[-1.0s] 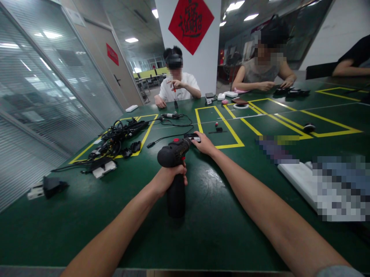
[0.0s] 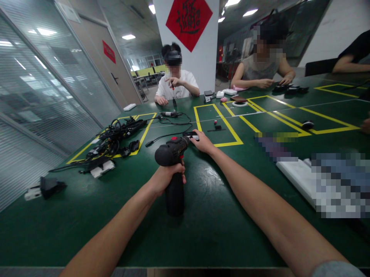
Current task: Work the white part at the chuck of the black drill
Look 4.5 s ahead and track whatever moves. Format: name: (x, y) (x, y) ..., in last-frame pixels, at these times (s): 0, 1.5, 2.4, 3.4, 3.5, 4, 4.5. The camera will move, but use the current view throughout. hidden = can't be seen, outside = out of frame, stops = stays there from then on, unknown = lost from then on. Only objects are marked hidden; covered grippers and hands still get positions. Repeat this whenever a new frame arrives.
black cordless drill: (171, 161) (171, 161) (172, 161) (178, 157) stops

